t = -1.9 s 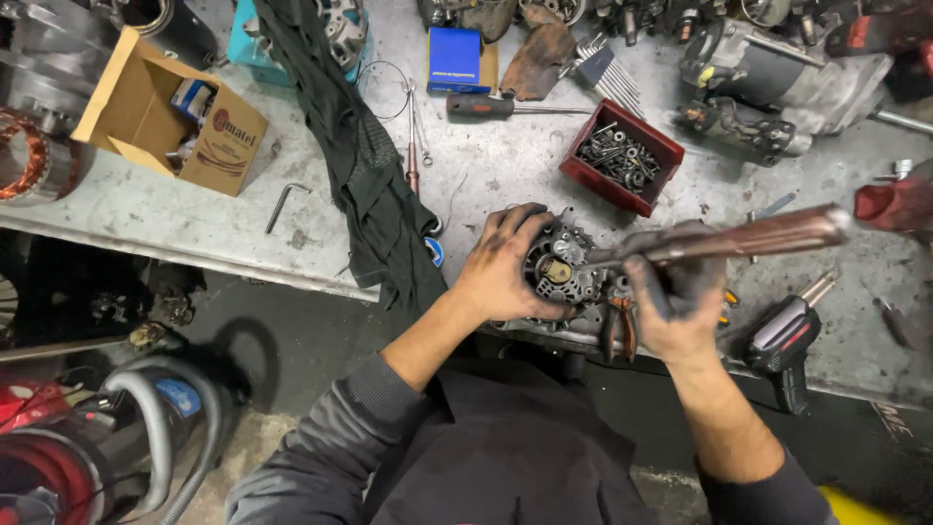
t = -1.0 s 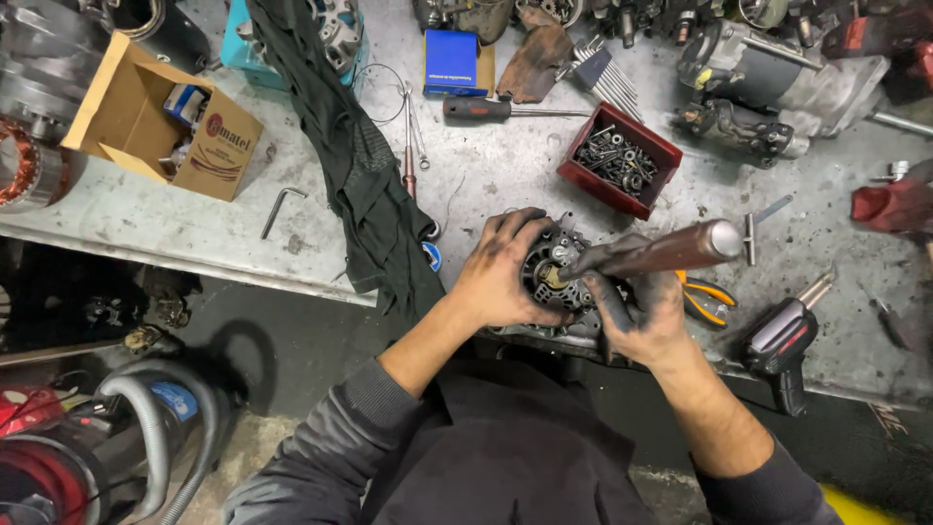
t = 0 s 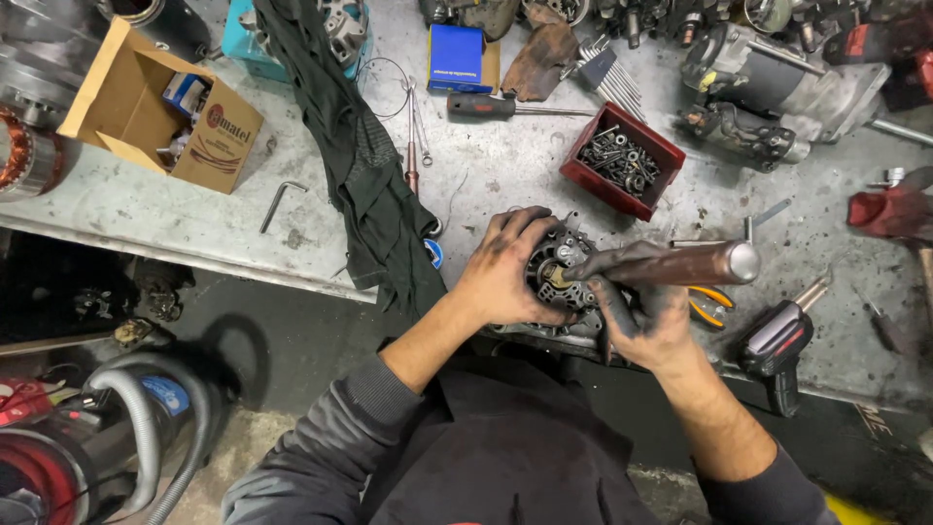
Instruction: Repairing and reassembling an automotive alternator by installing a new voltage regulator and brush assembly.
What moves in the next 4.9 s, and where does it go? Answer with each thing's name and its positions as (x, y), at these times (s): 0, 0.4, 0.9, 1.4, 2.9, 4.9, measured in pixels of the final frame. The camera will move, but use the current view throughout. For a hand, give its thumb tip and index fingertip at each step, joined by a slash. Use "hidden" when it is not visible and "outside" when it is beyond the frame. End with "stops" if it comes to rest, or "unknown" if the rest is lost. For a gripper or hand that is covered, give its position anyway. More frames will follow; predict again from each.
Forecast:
brown-handled screwdriver: (659, 268) (658, 269) (691, 269) (665, 278) (746, 285) (699, 214)
alternator: (561, 274) (563, 274) (566, 274) (563, 275) (563, 283) (539, 278)
left hand: (562, 321)/(559, 220) (562, 319)/(557, 218) (564, 319)/(558, 219) (563, 322)/(560, 221) (560, 281)/(563, 229) (480, 348)/(458, 350)
right hand: (596, 277)/(616, 262) (592, 276)/(605, 269) (605, 275)/(631, 258) (599, 280)/(620, 271) (672, 286)/(729, 265) (874, 250)/(859, 246)

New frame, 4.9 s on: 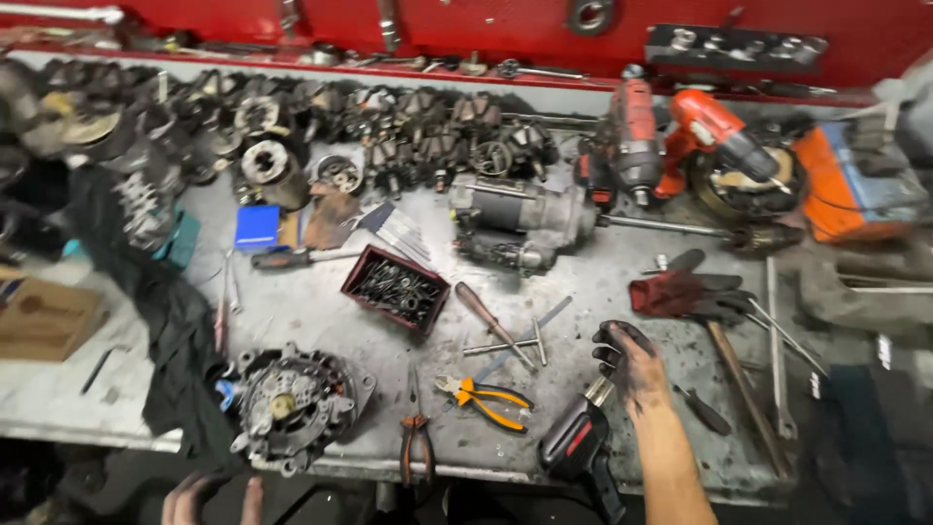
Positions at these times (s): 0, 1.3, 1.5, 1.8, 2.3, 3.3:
alternator: (292, 405) (292, 405) (282, 398) (273, 397) (265, 400) (265, 400)
dark green rag: (163, 321) (163, 321) (163, 321) (163, 321) (133, 318) outside
left hand: (249, 478)/(217, 483) (307, 467)/(261, 447) (290, 464)/(225, 428) (258, 456)/(201, 409) (160, 383)/(138, 372) (26, 322)/outside
right hand: (616, 331)/(610, 329) (508, 420)/(511, 419) (511, 418)/(514, 419) (489, 416)/(492, 412) (393, 447)/(404, 440) (390, 458)/(402, 446)

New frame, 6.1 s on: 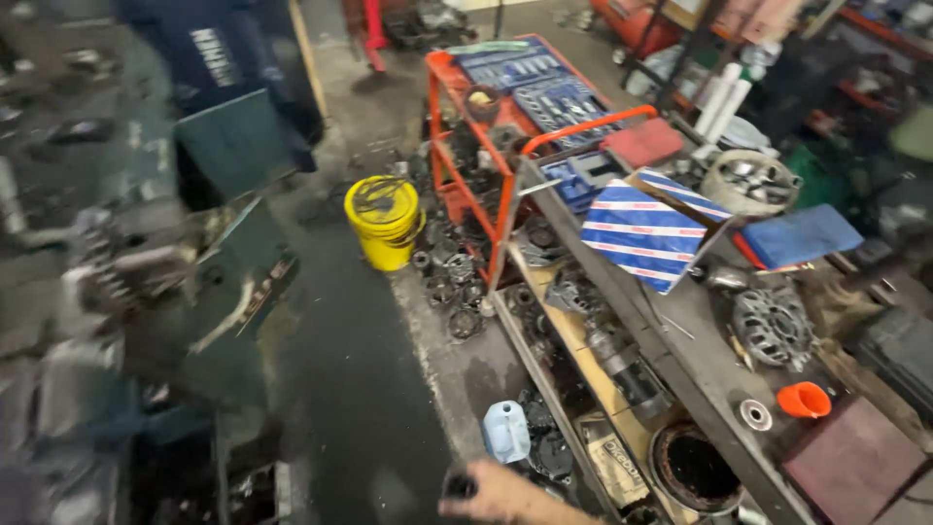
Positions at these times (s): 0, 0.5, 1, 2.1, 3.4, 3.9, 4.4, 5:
blue and white striped Bosch box: (652, 229) (652, 229) (675, 180) (579, 315) (594, 299) (591, 299) (596, 305) (623, 301)
black voltage regulator with brush holder: hidden hidden hidden (568, 337) (570, 344) (571, 306) (574, 311) (569, 299)
right hand: (448, 509)/(451, 492) (540, 363)/(546, 356) (697, 225)/(758, 192) (583, 420)/(599, 412) (592, 406)/(616, 392) (589, 408)/(612, 393) (594, 410)/(617, 395) (637, 403)/(663, 391)

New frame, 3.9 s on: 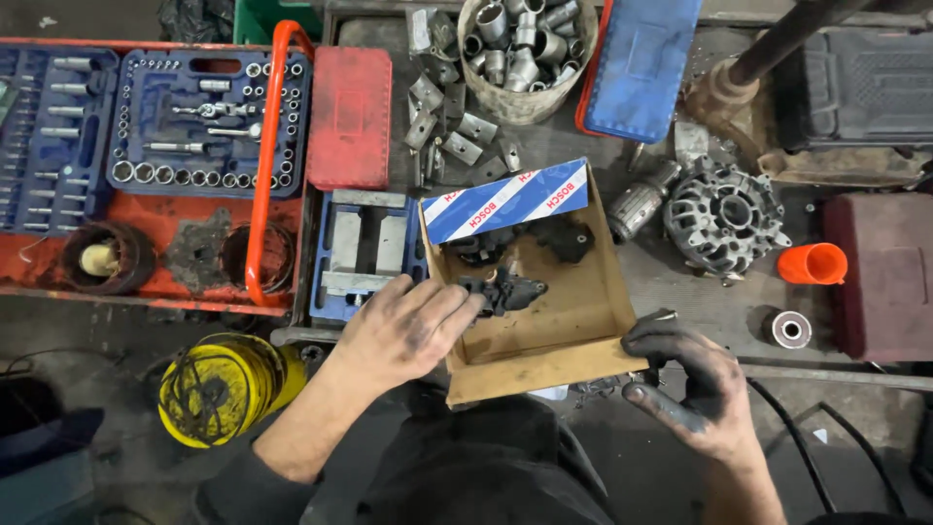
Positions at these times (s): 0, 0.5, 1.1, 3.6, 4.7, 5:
blue and white striped Bosch box: (528, 280) (536, 276) (567, 238) hidden hidden hidden
black voltage regulator with brush holder: (500, 293) (508, 295) (480, 270) outside outside outside
left hand: (449, 328)/(475, 298) (445, 325)/(469, 301) (447, 317)/(446, 278) outside outside outside
right hand: (628, 394)/(634, 348) (629, 383)/(636, 341) (660, 325)/(676, 286) outside outside outside

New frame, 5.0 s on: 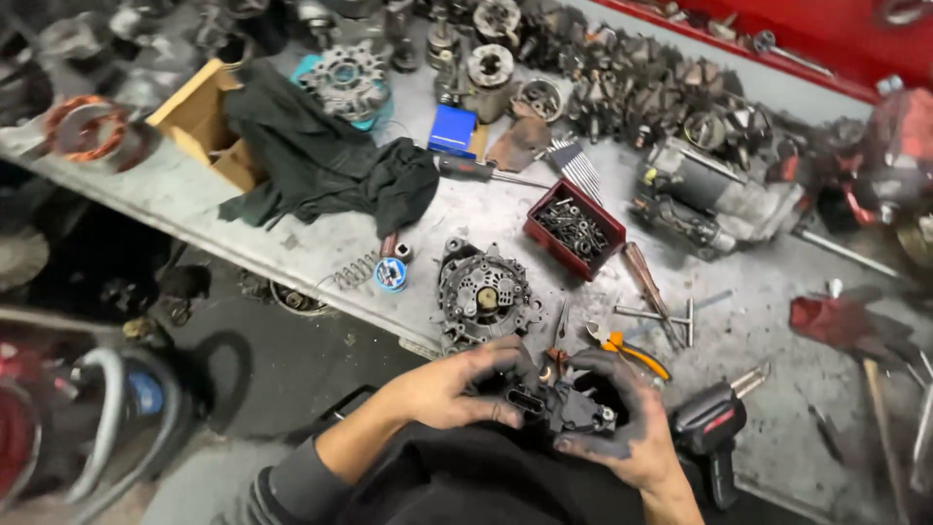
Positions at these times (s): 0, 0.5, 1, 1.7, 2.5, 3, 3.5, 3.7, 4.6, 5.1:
alternator: (485, 299) (485, 299) (485, 299) (485, 299) (495, 316) (499, 316) (505, 314) (500, 309) stops
black voltage regulator with brush holder: (557, 401) (545, 391) (507, 391) (507, 358) (504, 358) (498, 355) (503, 354) (499, 353) (496, 367) (530, 388)
left hand: (517, 431)/(534, 386) (502, 409)/(528, 366) (465, 422)/(478, 388) (484, 379)/(483, 351) (482, 386)/(481, 318) (473, 383)/(482, 315) (463, 373)/(489, 308) (464, 369)/(484, 312) (469, 385)/(469, 345) (488, 396)/(515, 374)
right hand: (559, 448)/(577, 366) (545, 431)/(569, 364) (514, 413)/(524, 369) (533, 379)/(533, 334) (537, 374)/(546, 330) (535, 374)/(556, 316) (521, 377)/(537, 292) (521, 380)/(532, 309) (519, 389)/(513, 354) (549, 383)/(543, 370)

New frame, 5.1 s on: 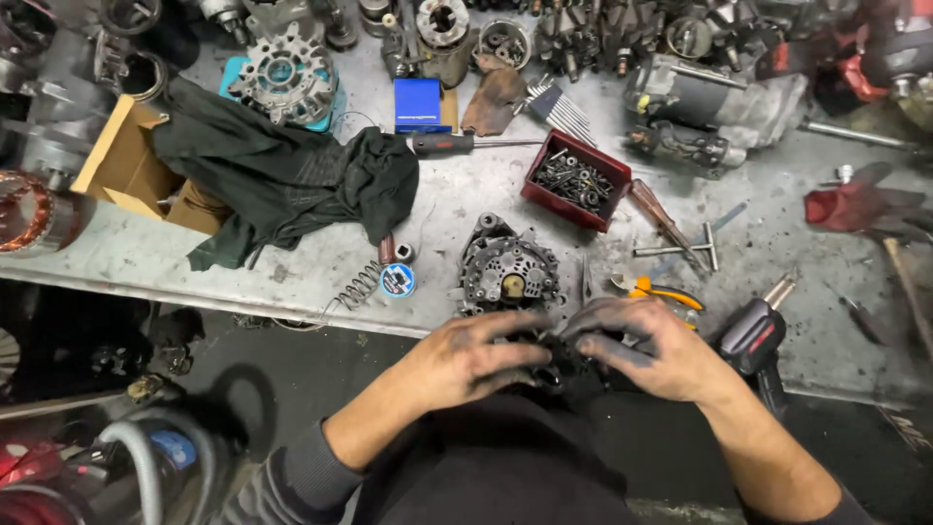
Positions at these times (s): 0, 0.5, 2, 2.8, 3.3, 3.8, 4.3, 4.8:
dark green rag: (284, 175) (284, 175) (284, 175) (284, 175) (284, 175) (284, 175) (268, 168) (244, 121)
black voltage regulator with brush holder: (557, 359) (567, 337) (509, 335) (508, 328) (507, 316) stops
left hand: (520, 384)/(545, 357) (576, 356)/(559, 312) (492, 340)/(485, 328) (497, 355)/(460, 281) (489, 340)/(465, 276) (331, 188)/(272, 152) (343, 132)/(301, 102) (267, 4)/outside
right hand: (580, 354)/(570, 341) (598, 337)/(599, 324) (539, 355)/(543, 318) (541, 345)/(557, 282) (542, 331)/(555, 275) (607, 325)/(625, 282) (612, 301)/(630, 262) (581, 261)/(592, 205)

